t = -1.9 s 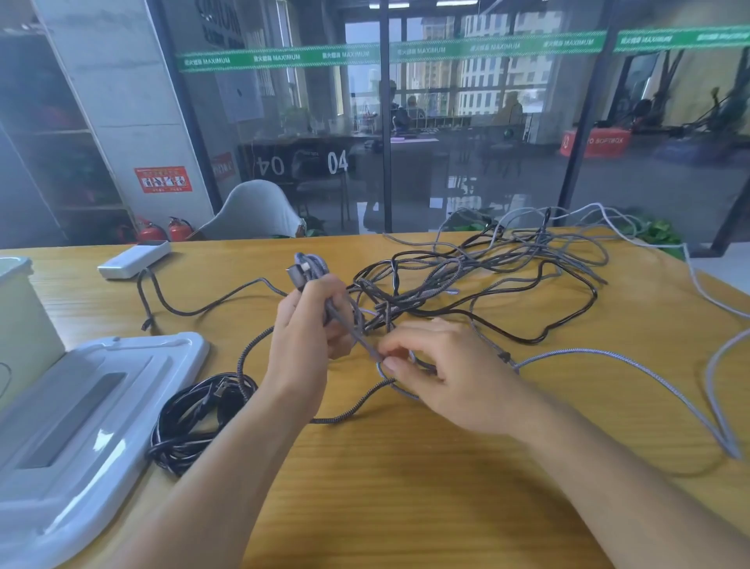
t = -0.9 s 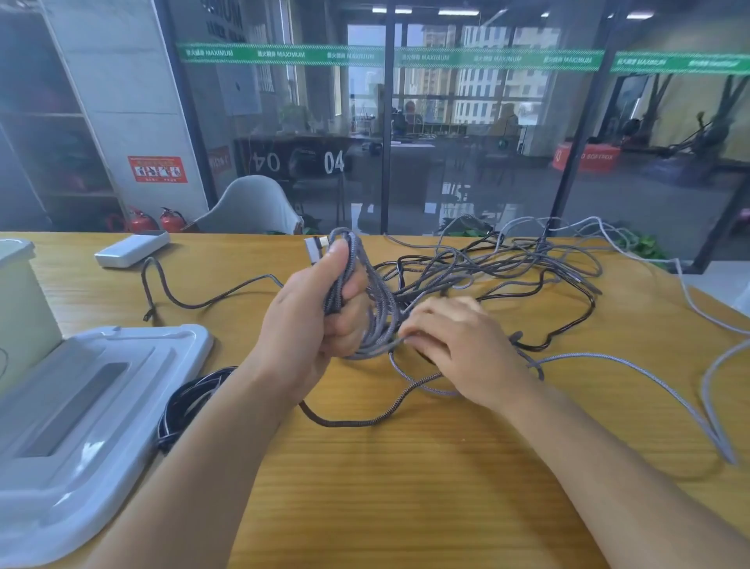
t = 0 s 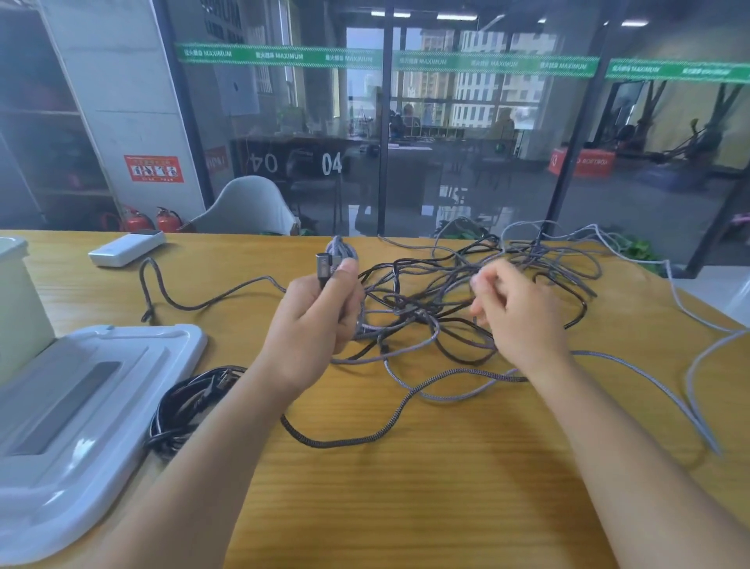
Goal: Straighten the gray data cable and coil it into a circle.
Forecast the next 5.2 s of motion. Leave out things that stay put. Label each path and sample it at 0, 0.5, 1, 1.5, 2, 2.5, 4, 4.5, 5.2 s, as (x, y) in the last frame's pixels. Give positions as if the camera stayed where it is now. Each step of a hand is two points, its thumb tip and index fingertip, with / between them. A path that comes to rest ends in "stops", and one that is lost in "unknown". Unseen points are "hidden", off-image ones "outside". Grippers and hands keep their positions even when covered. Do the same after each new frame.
gray braided data cable: (352, 293) (361, 317) (358, 315) (349, 296) (340, 285) (342, 291) (386, 314) (378, 307) (395, 319)
left hand: (349, 262)/(339, 323) (417, 351)/(384, 349) (384, 339)/(364, 356) (379, 309)/(384, 314) (372, 296)/(372, 303) (378, 302)/(373, 314) (412, 323)/(413, 357) (404, 300)/(383, 346) (419, 312)/(417, 362)
right hand: (481, 275)/(477, 286) (413, 346)/(410, 303) (429, 337)/(403, 302) (441, 292)/(439, 292) (473, 256)/(469, 253) (442, 290)/(432, 274) (441, 297)/(408, 290) (413, 313)/(388, 299) (441, 292)/(410, 278)

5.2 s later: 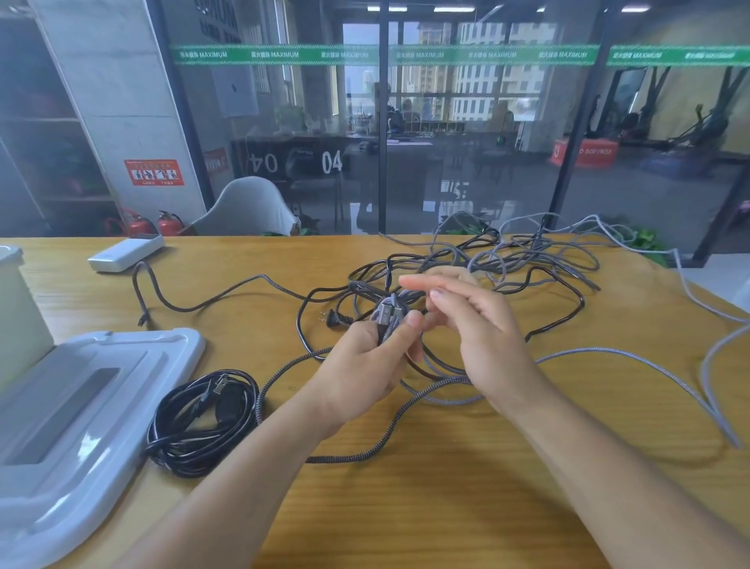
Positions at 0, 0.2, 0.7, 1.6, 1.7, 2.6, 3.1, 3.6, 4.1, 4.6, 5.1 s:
gray braided data cable: (390, 319) (387, 316) (404, 327) (336, 300) (331, 299) (363, 307) (398, 332) (414, 321) (364, 299) (325, 306) (374, 325)
left hand: (414, 311)/(414, 362) (410, 308)/(412, 357) (428, 309)/(406, 371) (345, 294)/(365, 310) (340, 288)/(361, 304) (330, 250)/(348, 305) (404, 304)/(397, 356) (432, 330)/(394, 377) (372, 286)/(367, 335) (325, 258)/(347, 304) (358, 264)/(363, 315)
right hand: (437, 290)/(404, 277) (448, 286)/(431, 246) (400, 321)/(410, 269) (370, 356)/(370, 364) (365, 370)/(355, 375) (430, 339)/(451, 359) (441, 296)/(480, 316) (439, 279)/(438, 312) (408, 321)/(407, 355) (375, 372)/(352, 391) (365, 391)/(400, 432)

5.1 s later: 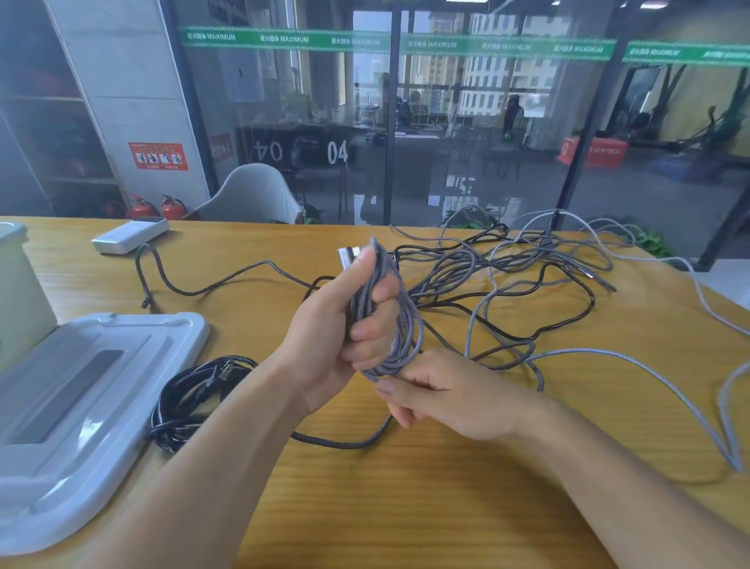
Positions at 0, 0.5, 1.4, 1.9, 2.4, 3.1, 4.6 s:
gray braided data cable: (387, 314) (376, 307) (409, 327) (383, 314) (395, 314) (359, 310) (395, 328)
left hand: (373, 252)/(377, 303) (353, 246)/(349, 299) (430, 324)/(398, 365) (407, 286)/(388, 336) (412, 299)/(398, 345) (379, 267)/(371, 302) (401, 290)/(389, 341)
right hand: (375, 382)/(408, 424) (456, 343)/(485, 347) (467, 259)/(464, 303) (422, 300)/(421, 340) (441, 283)/(426, 312) (391, 343)/(389, 377) (437, 299)/(473, 311)

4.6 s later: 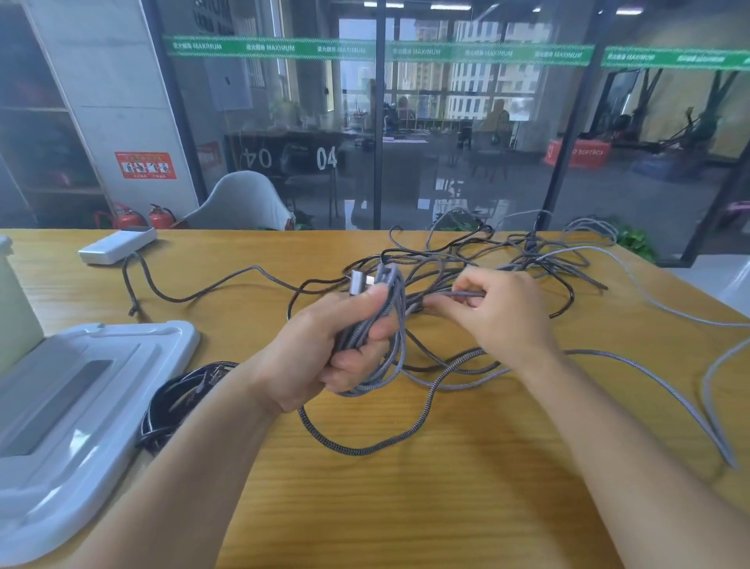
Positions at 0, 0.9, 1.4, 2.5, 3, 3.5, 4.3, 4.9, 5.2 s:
gray braided data cable: (381, 328) (362, 299) (312, 295) (320, 276) (345, 298) (365, 311) (406, 339) (375, 298) (349, 291)
left hand: (384, 291)/(373, 340) (387, 298)/(366, 336) (315, 249)/(313, 295) (276, 217)/(288, 267) (369, 270)/(386, 304) (401, 289)/(405, 323) (417, 306)/(403, 369) (388, 280)/(389, 337) (356, 259)/(375, 323)
right hand: (421, 299)/(457, 310) (420, 289)/(402, 308) (370, 364)/(345, 364) (449, 316)/(459, 334) (402, 315)/(432, 325) (401, 316)/(423, 331) (441, 276)/(499, 305) (415, 306)/(407, 335) (390, 327)/(382, 345)

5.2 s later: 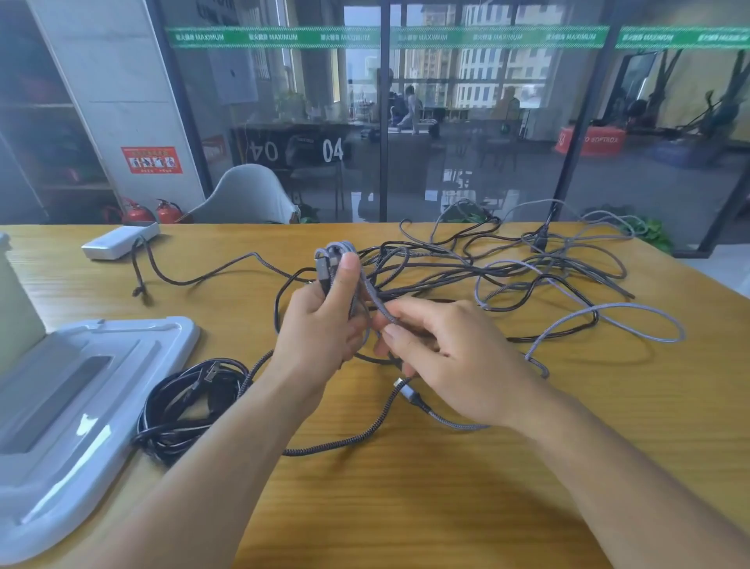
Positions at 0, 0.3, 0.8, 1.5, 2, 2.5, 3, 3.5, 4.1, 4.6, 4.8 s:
gray braided data cable: (345, 287) (305, 280) (361, 302) (376, 310) (371, 314) (363, 313) (377, 233) (378, 288) (376, 302) (355, 286) (344, 275)
tangle of black cables: (457, 270) (457, 270) (457, 270) (457, 270) (457, 270) (457, 270) (457, 270) (457, 270) (457, 270) (457, 270) (439, 271)
left hand: (351, 254)/(372, 320) (301, 235)/(340, 271) (338, 241)/(385, 285) (357, 253)/(383, 315) (377, 271)/(386, 329) (359, 270)/(372, 317) (398, 176)/(413, 222) (414, 283)/(399, 318) (407, 321)/(400, 323) (374, 299)/(378, 303) (368, 288)/(371, 296)
right hand: (386, 324)/(379, 344) (369, 356)/(352, 375) (350, 375)/(372, 415) (423, 308)/(465, 311) (442, 335)/(453, 333) (455, 308)/(451, 301) (457, 215)/(451, 209) (431, 306)/(408, 304) (414, 312)/(404, 306) (461, 300)/(445, 270) (461, 301)/(452, 273)

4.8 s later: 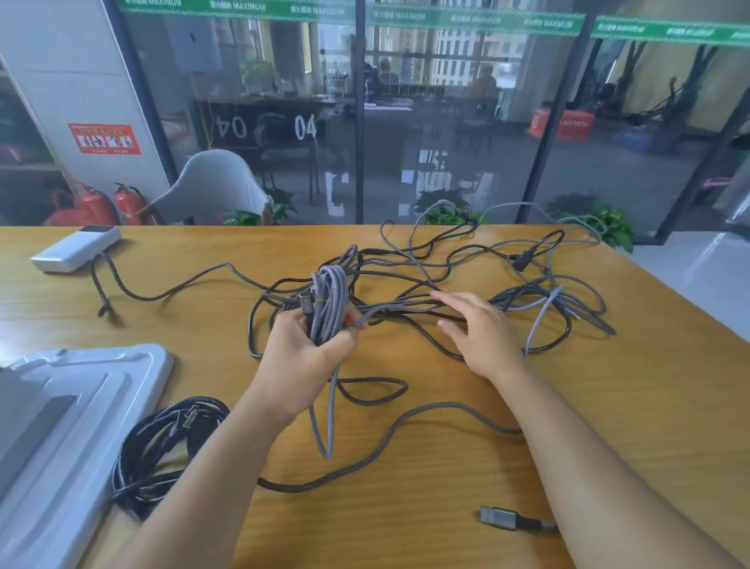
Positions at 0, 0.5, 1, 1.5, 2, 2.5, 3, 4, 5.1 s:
gray braided data cable: (328, 314) (346, 321) (349, 327) (349, 325) (357, 323) (365, 329) (349, 321) (358, 332) (352, 331)
left hand: (353, 328)/(355, 336) (370, 334)/(369, 337) (376, 337)/(373, 343) (375, 342)/(371, 345) (379, 346)/(383, 349) (394, 355)/(394, 357) (377, 325)/(383, 318) (393, 337)/(396, 348) (393, 340)/(389, 344)
right hand: (442, 319)/(433, 291) (421, 333)/(424, 325) (425, 321)/(422, 329) (444, 322)/(443, 312) (410, 330)/(396, 295) (409, 325)/(406, 313) (400, 332)/(386, 330) (398, 333)/(394, 359) (397, 333)/(393, 339)

